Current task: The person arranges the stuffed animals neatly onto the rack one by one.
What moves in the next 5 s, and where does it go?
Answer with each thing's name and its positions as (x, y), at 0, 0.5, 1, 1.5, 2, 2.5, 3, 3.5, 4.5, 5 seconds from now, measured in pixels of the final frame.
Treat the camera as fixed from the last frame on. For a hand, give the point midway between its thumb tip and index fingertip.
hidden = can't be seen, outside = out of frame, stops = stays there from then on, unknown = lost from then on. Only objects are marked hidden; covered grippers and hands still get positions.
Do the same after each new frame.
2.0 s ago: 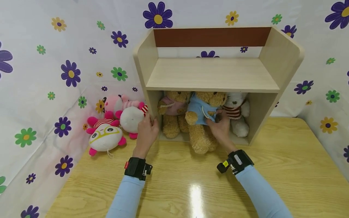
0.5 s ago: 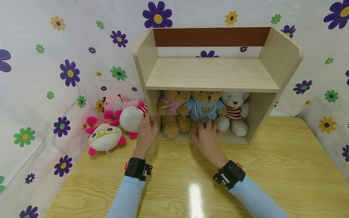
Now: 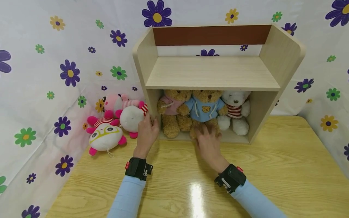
left hand: (152, 114) (152, 115) (152, 114) (152, 115) (152, 115) (152, 115) (151, 117) (141, 125) (112, 129) (107, 135)
right hand: (189, 130) (194, 129) (192, 124) (188, 118) (188, 115) (196, 120) (248, 116) (253, 113) (250, 116) (249, 116)

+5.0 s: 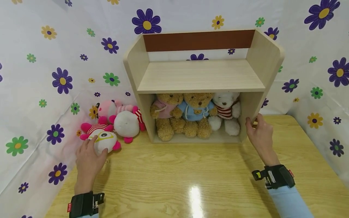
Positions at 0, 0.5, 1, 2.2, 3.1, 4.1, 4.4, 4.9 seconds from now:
pink and white panda plush with yellow glasses: (101, 137) (101, 138) (107, 144) (112, 151) (129, 148) (145, 84) (158, 57) (162, 46)
left hand: (101, 141) (103, 142) (109, 146) (119, 147) (126, 143) (136, 90) (151, 66) (153, 46)

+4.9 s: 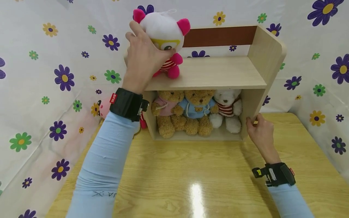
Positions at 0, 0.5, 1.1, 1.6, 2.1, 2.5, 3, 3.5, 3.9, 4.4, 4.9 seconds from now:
pink and white panda plush with yellow glasses: (163, 42) (163, 36) (169, 35) (161, 35) (161, 35) stops
pink and white panda plush with yellow glasses: (140, 126) (140, 126) (140, 126) (140, 126) (140, 126) (140, 126) (140, 126) (140, 126) (130, 119) (131, 121) (126, 127)
left hand: (153, 43) (154, 35) (173, 61) (172, 61) (171, 59) (171, 62) (163, 80) (118, 123) (123, 120) (122, 118) (111, 125)

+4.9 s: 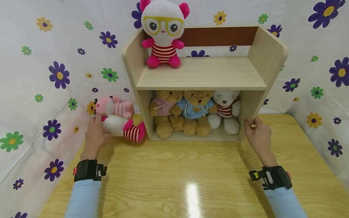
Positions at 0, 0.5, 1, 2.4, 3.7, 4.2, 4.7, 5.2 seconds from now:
pink and white panda plush with yellow glasses: (122, 127) (114, 148) (113, 149) (102, 127) (191, 60) (202, 47) stops
left hand: (107, 125) (107, 122) (111, 138) (105, 129) (183, 76) (195, 59) (196, 62) (196, 64)

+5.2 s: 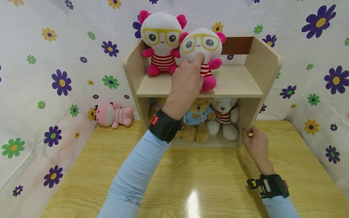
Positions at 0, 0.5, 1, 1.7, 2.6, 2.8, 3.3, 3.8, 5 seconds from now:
pink and white panda plush with yellow glasses: (202, 59) (205, 53) (204, 49) (203, 45) stops
pink frog plush: (114, 114) (114, 114) (114, 114) (114, 114) (114, 114) (114, 114) (114, 114) (114, 115) (125, 139)
left hand: (195, 73) (196, 75) (196, 76) (198, 77) (189, 102) (165, 114) (122, 120) (128, 123) (118, 144)

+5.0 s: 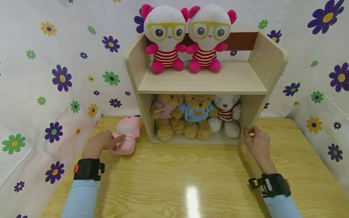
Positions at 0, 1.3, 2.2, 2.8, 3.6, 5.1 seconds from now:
pink frog plush: (127, 135) (131, 137) (128, 138) (118, 123) (157, 112) (247, 52)
left hand: (119, 141) (135, 129) (127, 132) (117, 124) (145, 120) (238, 71)

